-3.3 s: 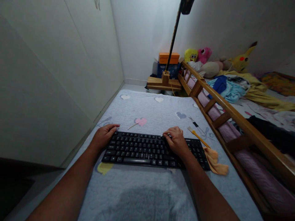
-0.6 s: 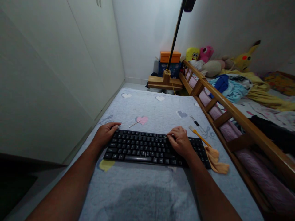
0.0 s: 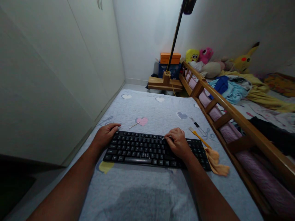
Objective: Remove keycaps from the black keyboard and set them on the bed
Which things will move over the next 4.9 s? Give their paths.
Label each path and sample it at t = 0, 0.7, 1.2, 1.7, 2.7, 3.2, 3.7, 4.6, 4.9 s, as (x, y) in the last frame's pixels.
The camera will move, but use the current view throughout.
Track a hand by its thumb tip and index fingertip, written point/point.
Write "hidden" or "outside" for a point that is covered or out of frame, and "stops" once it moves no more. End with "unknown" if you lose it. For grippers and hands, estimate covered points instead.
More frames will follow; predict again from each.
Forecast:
small white cotton swab: (169, 136) (168, 133) (165, 134) (167, 133) (164, 135) (167, 135) (165, 135) stops
right hand: (166, 137)/(164, 140) (166, 133)/(164, 135) (162, 132)/(161, 135) (164, 133)/(163, 135) (162, 135)/(160, 138) (164, 136)/(163, 138) (162, 136)/(161, 139) (161, 135)/(159, 137) (160, 135)/(158, 138)

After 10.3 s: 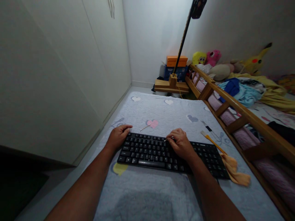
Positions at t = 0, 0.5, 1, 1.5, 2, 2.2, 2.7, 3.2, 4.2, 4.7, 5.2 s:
small white cotton swab: (171, 138) (172, 138) (170, 137) (168, 137) (168, 137) (167, 137) (169, 138) (167, 139) (167, 135) (167, 133) (163, 134)
right hand: (168, 138)/(166, 141) (169, 138)/(167, 140) (167, 137)/(165, 139) (165, 137)/(163, 139) (164, 137)/(162, 139) (164, 138)/(162, 139) (166, 139)/(165, 142) (164, 139)/(162, 141) (164, 135)/(163, 138) (164, 133)/(162, 136) (160, 134)/(159, 137)

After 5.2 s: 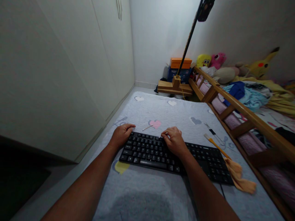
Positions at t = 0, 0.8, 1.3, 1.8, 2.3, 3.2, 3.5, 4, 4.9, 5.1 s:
right hand: (163, 135)/(161, 138) (163, 136)/(161, 138) (161, 139)/(160, 142) (164, 139)/(163, 142) (166, 139)/(165, 142) (166, 136)/(165, 138) (163, 136)/(162, 138) stops

